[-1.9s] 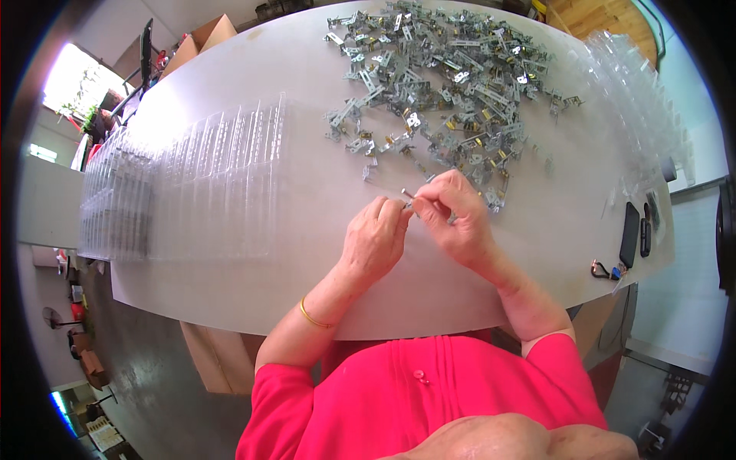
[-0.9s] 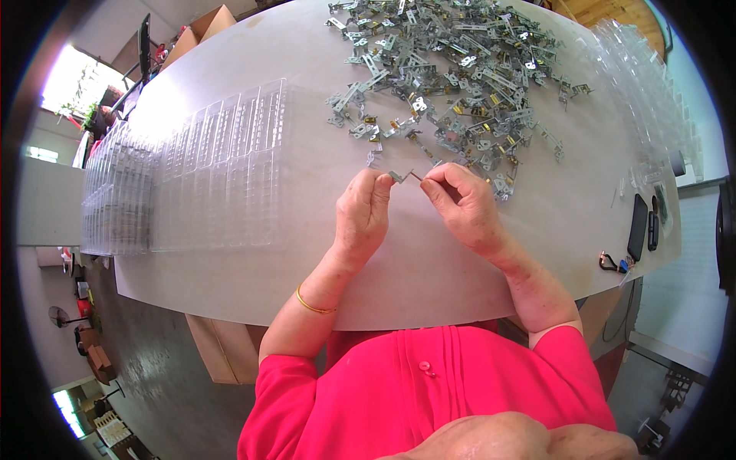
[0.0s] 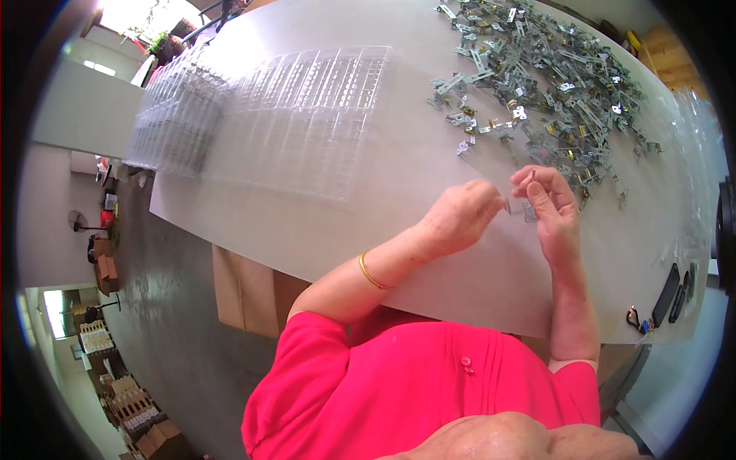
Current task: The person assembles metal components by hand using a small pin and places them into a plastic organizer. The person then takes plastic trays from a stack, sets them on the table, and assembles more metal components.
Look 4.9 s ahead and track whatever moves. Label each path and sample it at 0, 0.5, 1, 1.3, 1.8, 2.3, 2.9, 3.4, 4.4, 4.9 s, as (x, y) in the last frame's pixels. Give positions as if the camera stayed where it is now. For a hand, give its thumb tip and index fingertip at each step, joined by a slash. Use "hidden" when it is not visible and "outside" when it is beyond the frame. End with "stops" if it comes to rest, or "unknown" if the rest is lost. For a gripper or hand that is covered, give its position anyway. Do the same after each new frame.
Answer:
small metal pin: (534, 177) (503, 191) (538, 164) (524, 169) (500, 184) (500, 188) (522, 174) (501, 177) (511, 177) (520, 169)
metal bracket: (513, 208) (482, 202) (498, 175) (483, 181) (479, 190) (485, 187) (484, 183) (474, 186) (486, 195) (491, 191)
left hand: (499, 206)/(494, 203) (484, 177)/(490, 202) (491, 191)/(499, 154) (479, 173)/(492, 163) (486, 183)/(487, 178) (485, 191)/(485, 182) (487, 189)/(487, 183) (479, 175)/(481, 175) (487, 203)/(489, 193) (490, 204)/(492, 182)
right hand: (532, 183)/(525, 183) (506, 204)/(507, 197) (542, 174)/(534, 168) (525, 181)/(525, 175) (504, 194)/(507, 191) (501, 196)/(505, 182) (524, 182)/(523, 181) (506, 188)/(507, 188) (517, 185)/(514, 178) (524, 178)/(519, 176)

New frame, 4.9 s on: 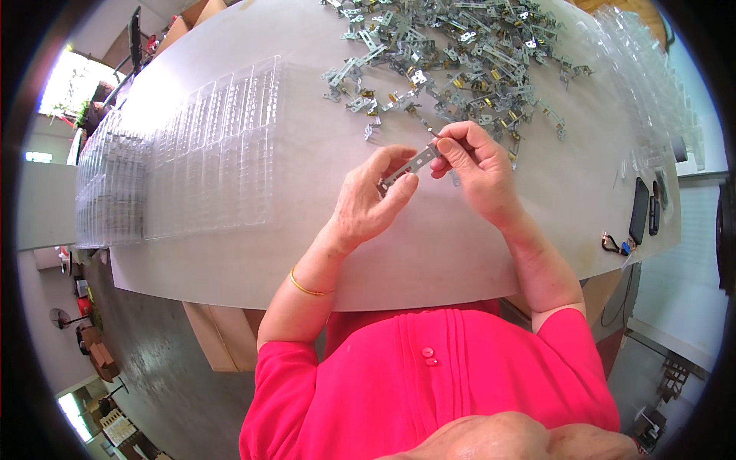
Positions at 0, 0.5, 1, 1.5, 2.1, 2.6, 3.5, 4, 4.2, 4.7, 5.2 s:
small metal pin: (435, 135) (418, 151) (413, 168) (422, 151) (421, 147) (417, 149) (392, 209) (383, 210) (384, 207) (385, 207) (373, 211)
metal bracket: (411, 167) (404, 148) (409, 164) (403, 156) (402, 169) (393, 154) (167, 163) (147, 195) (153, 192) (155, 191) hidden
left hand: (414, 180)/(411, 156) (406, 170)/(403, 130) (407, 175)/(417, 141) (395, 170)/(398, 153) (393, 176)/(396, 166) (386, 166)/(381, 156) (170, 174)/(167, 171) (146, 199)/(145, 200) (151, 197)/(150, 200) (155, 195)/(153, 197) (151, 175)/(149, 175)
right hand: (441, 142)/(437, 142) (432, 158)/(432, 153) (425, 167)/(425, 165) (434, 161)/(439, 162) (431, 156)/(431, 155) (426, 159)/(424, 162) (403, 210)/(406, 208) (395, 210)/(398, 208) (396, 210)/(399, 208) (397, 209)/(400, 208) (389, 212)/(388, 208)

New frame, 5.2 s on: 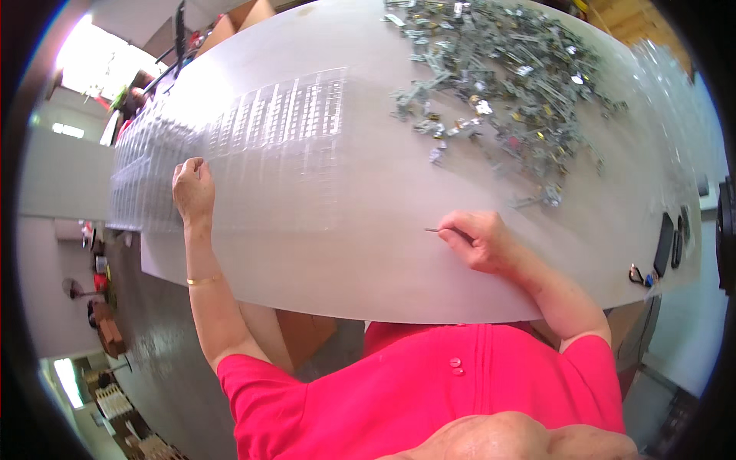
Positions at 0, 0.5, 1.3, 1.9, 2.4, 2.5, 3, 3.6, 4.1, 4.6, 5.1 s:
small metal pin: (434, 230) (420, 271) (418, 273) (421, 273) (445, 239) (458, 218) (467, 189) (466, 192) (471, 196) (468, 191) (465, 192)
metal bracket: (488, 158) (488, 158) (481, 160) (442, 194) (451, 200) (452, 197) (441, 188) (447, 194) (459, 210) (444, 187) (453, 199)
left hand: (205, 164)/(202, 163) (452, 166)/(452, 159) (486, 181)/(481, 169) (419, 182)/(425, 194) (443, 200)/(445, 182) (445, 204)/(448, 187) (439, 183)/(441, 193) (442, 195)/(437, 194) (453, 211)/(454, 208) (435, 187)/(438, 195) (443, 198)/(442, 198)
right hand: (448, 233)/(448, 229) (435, 274)/(440, 269) (432, 274)/(442, 270) (435, 276)/(446, 270) (455, 247)/(457, 243) (466, 226)/(469, 222) (475, 202)/(477, 199) (473, 206)/(475, 192) (475, 206)/(479, 203) (472, 205)/(477, 202) (476, 200)/(474, 195)

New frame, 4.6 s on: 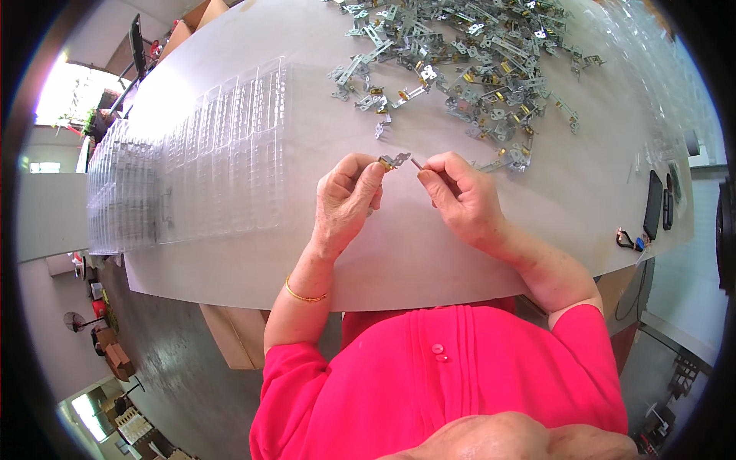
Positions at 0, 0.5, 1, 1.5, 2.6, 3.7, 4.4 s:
small metal pin: (416, 164) (412, 165) (419, 169) (432, 181) (425, 165) (405, 182) (412, 165)
metal bracket: (389, 163) (400, 175) (417, 197) (408, 183) (384, 180) (394, 188) (387, 187)
left hand: (379, 165)/(385, 173) (389, 175)/(389, 176) (406, 197)/(403, 195) (398, 178)/(398, 191) (379, 170)/(393, 152) (409, 192)/(400, 176) (386, 172)/(392, 169)

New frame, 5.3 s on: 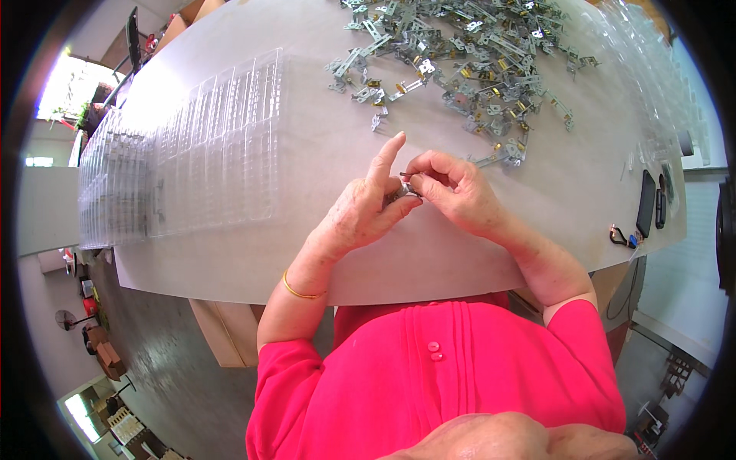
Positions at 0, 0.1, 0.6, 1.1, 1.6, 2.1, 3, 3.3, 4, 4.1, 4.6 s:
small metal pin: (406, 175) (406, 175) (410, 168) (425, 147) (404, 162) (404, 173) (430, 134) (435, 143) (386, 210) (385, 212) (392, 214)
metal bracket: (404, 191) (405, 192) (404, 183) (409, 163) (396, 151) (397, 156) (412, 166) (370, 141) (144, 141) (148, 137) (166, 135)
left hand: (410, 202)/(397, 134) (412, 203)/(400, 137) (407, 193)/(394, 131) (401, 189)/(409, 146) (403, 185)/(395, 138) (399, 184)/(395, 145) (408, 183)/(400, 166) (371, 162)/(364, 154) (147, 148)/(149, 152) (149, 146)/(149, 150) (164, 141)/(161, 147)
right hand: (418, 182)/(410, 179) (417, 179)/(411, 175) (419, 170)/(414, 167) (435, 151)/(433, 143) (421, 174)/(415, 163) (421, 179)/(417, 171) (439, 143)/(433, 141) (443, 153)/(437, 148) (400, 211)/(396, 207) (401, 211)/(397, 208) (405, 214)/(401, 208)

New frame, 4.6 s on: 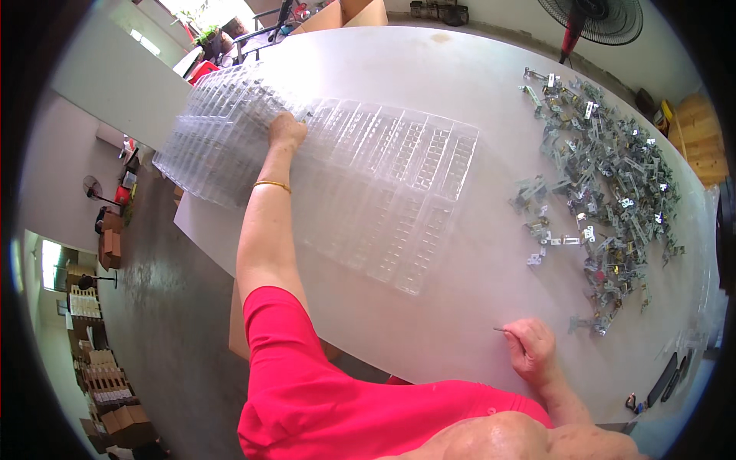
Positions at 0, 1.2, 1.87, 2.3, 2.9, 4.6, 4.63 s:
small metal pin: (499, 330) (459, 358) (457, 357) (457, 355) (462, 357) (541, 286) (541, 286)
metal bracket: (585, 324) (582, 318) (587, 311) (587, 321) (587, 277) (534, 288) (534, 288)
metal bracket: hidden hidden hidden (619, 338) (601, 332) stops
left hand: (300, 123)/(293, 125) (565, 323)/(573, 305) (579, 314)/(579, 309) (599, 309)/(593, 313) (567, 282)/(568, 282) (515, 294)/(527, 280) (516, 293)/(529, 280)
right hand: (508, 334)/(510, 330) (477, 361)/(476, 358) (471, 360)/(470, 356) (471, 359)/(471, 355) (474, 361)/(478, 359) (544, 301)/(551, 290) (543, 300)/(550, 289)

